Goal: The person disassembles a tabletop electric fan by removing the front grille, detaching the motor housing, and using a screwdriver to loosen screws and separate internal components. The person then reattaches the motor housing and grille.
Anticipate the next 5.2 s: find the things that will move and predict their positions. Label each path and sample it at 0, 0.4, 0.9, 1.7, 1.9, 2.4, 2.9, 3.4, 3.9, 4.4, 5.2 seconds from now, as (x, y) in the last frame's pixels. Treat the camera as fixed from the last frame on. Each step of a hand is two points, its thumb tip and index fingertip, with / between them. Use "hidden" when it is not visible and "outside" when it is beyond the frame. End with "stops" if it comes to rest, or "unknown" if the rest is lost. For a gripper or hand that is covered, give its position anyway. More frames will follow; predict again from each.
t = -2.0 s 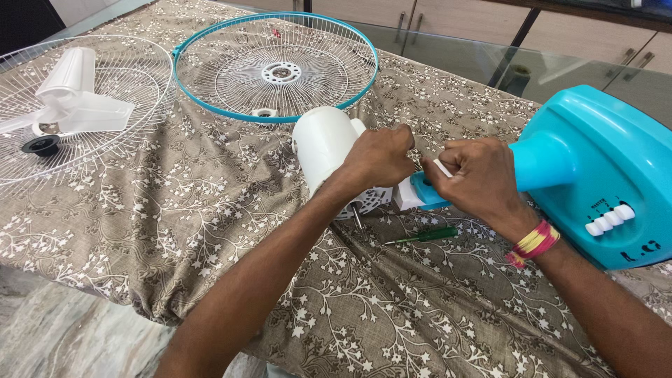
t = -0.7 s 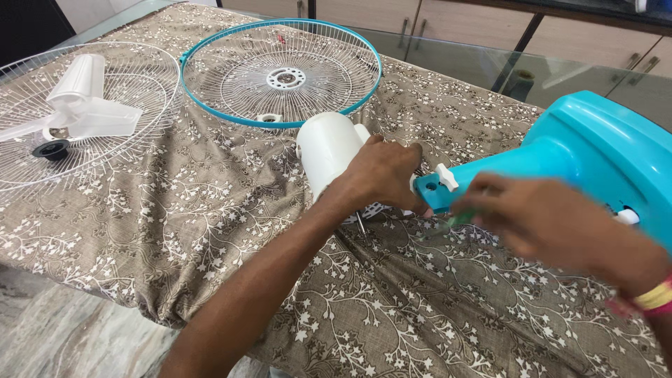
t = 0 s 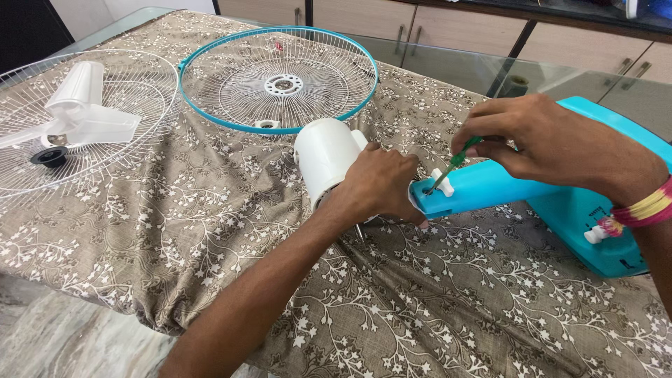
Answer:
turquoise table fan body with white motor: (502, 185) (504, 189) (508, 185) (511, 172) (505, 177) (505, 173) (522, 146) (512, 140) (514, 139) (515, 146) (518, 138)
green-handled screwdriver: (454, 163) (446, 157) (439, 155) hidden hidden hidden hidden hidden (492, 124) hidden hidden
left hand: (420, 232)/(401, 182) (408, 229)/(396, 185) (419, 220)/(397, 190) (347, 126)/(346, 120) (343, 124)/(340, 120) (335, 126)/(336, 134) (346, 125)/(369, 136) (347, 134)/(382, 119) (329, 128)/(349, 129) (327, 128)/(347, 129) (324, 130)/(346, 124)
right hand: (468, 164)/(453, 146) (456, 157)/(442, 149) (439, 158)/(426, 141) (437, 223)/(431, 177) (444, 224)/(429, 176) (433, 211)/(429, 172) (472, 174)/(473, 126) (448, 163)/(450, 119) (444, 165)/(446, 117) (446, 174)/(442, 116) (439, 163)/(439, 116)

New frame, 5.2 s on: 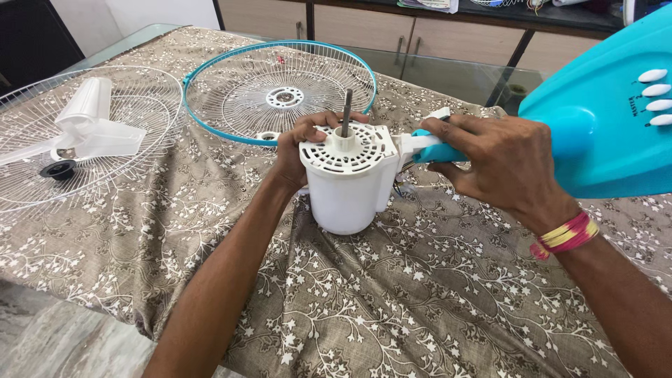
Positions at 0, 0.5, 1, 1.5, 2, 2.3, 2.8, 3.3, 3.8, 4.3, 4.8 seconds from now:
green-handled screwdriver: hidden hidden hidden (549, 118) (515, 144) (496, 158) (467, 179) (475, 180) (505, 159) (493, 155) (488, 156)
left hand: (316, 140)/(338, 133) (319, 139)/(341, 136) (323, 144)/(348, 142) (317, 139)/(346, 137) (316, 132)/(336, 133) (315, 134)/(334, 132) (325, 137)/(348, 138) (338, 134)/(364, 131) (306, 121)/(306, 116) (296, 152)/(294, 141) (298, 145)/(296, 145)
right hand: (426, 170)/(423, 125) (432, 172)/(440, 109) (444, 180)/(443, 101) (492, 127)/(498, 97) (460, 176)/(461, 110) (431, 167)/(445, 112) (433, 166)/(448, 130) (435, 170)/(460, 138) (466, 141)/(479, 130) (452, 146)/(464, 123) (437, 170)/(451, 134)

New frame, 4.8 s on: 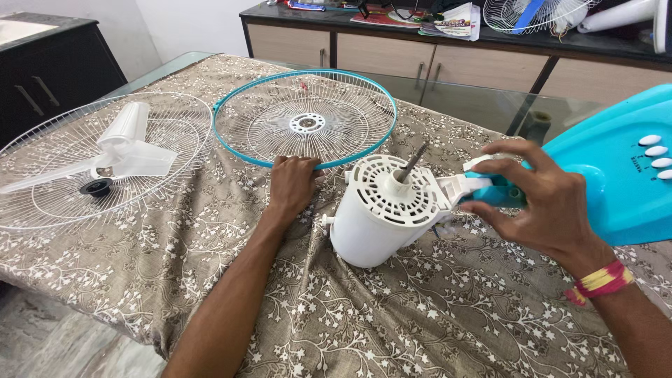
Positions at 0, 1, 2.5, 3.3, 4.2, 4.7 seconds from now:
turquoise-rimmed wire fan grille: (307, 123) (358, 19) (439, 149) (423, 119) (439, 127) (413, 154)
white plastic ring nut: hidden (242, 88) (288, 116) (255, 96) (270, 104) (269, 132)
left hand: (320, 169)/(319, 169) (352, 117)/(342, 121) (305, 264)/(336, 247) (269, 265)/(273, 244) (255, 266)/(263, 251) (267, 265)/(278, 253)
right hand: (461, 204)/(476, 169) (454, 211)/(459, 168) (482, 243)/(499, 199) (467, 241)/(483, 198) (487, 249)/(506, 205) (466, 234)/(483, 189)

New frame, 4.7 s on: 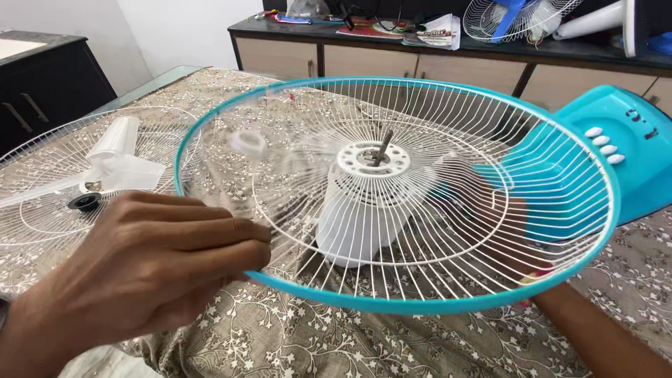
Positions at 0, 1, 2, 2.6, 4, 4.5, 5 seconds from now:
turquoise table fan body with white motor: (499, 184) (495, 184) (485, 179) (489, 181) (499, 177) stops
turquoise-rimmed wire fan grille: (373, 160) (380, 164) (378, 166) (386, 167) (299, 96) (248, 114) (261, 116)
white plastic ring nut: (248, 142) (265, 141) (267, 136) (268, 132) hidden (167, 134) (184, 125)
left hand: (248, 270)/(258, 258) (235, 285)/(263, 271) (225, 264)/(246, 255) (265, 290)/(292, 267) (318, 122)/(305, 117) (289, 141)/(286, 138) (301, 162)/(296, 159)
right hand: (445, 234)/(459, 190) (450, 252)/(465, 207) (488, 207)/(513, 161) (485, 208)/(509, 162) (468, 201)/(487, 154) stops

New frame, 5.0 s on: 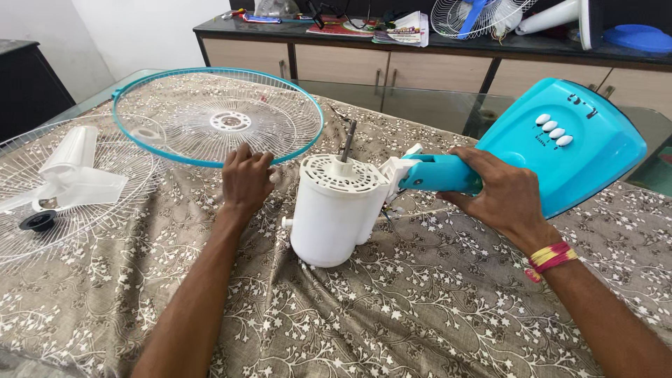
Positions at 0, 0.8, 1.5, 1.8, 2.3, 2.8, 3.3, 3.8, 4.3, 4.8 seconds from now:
turquoise table fan body with white motor: (467, 174) (467, 176) (466, 174) (464, 175) (461, 177) (463, 182) (482, 183) (487, 191) (473, 184) (467, 188)
green-handled screwdriver: hidden hidden hidden hidden (471, 195) hidden hidden hidden hidden (458, 209)
turquoise-rimmed wire fan grille: (230, 121) (260, 126) stops
white plastic ring nut: (147, 133) (187, 141) (199, 144) stops
left hand: (275, 166)/(269, 163) (279, 173)/(271, 156) (354, 199)/(317, 143) (347, 192)/(319, 150) (338, 185)/(317, 148) (312, 184)/(310, 145) (285, 181)/(304, 145) (290, 186)/(302, 145) (302, 200)/(304, 148) (314, 221)/(310, 145)
right hand: (438, 197)/(455, 151) (439, 195)/(456, 152) (437, 194)/(457, 152) (436, 195)/(455, 153) (432, 197)/(454, 156) (430, 205)/(450, 156) (422, 212)/(427, 157) (427, 216)/(433, 161) (427, 201)/(426, 158) (424, 203)/(432, 170)

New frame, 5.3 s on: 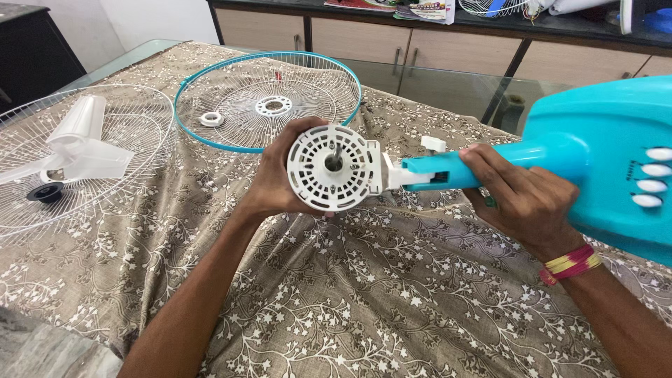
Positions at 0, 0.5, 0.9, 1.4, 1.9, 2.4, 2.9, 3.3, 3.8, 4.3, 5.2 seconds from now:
turquoise table fan body with white motor: (504, 164) (494, 173) (492, 175) (482, 184) (482, 184) (492, 178) (475, 182) (476, 182) (481, 183) (482, 177) (489, 179)
green-handled screwdriver: (489, 201) (491, 182) (493, 167) (495, 148) (459, 171) (436, 178) hidden hidden hidden hidden hidden
left hand: (333, 210)/(324, 124) (353, 213)/(352, 163) (339, 225)/(361, 169) (359, 218)/(363, 171) (362, 210)/(356, 156) (319, 159)/(340, 148) (329, 175)/(333, 143) (321, 157)/(334, 143) (327, 149)/(335, 136) (325, 212)/(345, 149) (343, 237)/(366, 161)
right hand: (464, 180)/(465, 153) (475, 187)/(468, 178) (464, 208)/(460, 186) (482, 150)/(473, 156) (452, 162)/(456, 135) (413, 184)/(403, 167) (333, 210)/(344, 172) (338, 202)/(344, 170) (344, 206)/(338, 178) (348, 194)/(357, 168) (361, 183)/(376, 185)

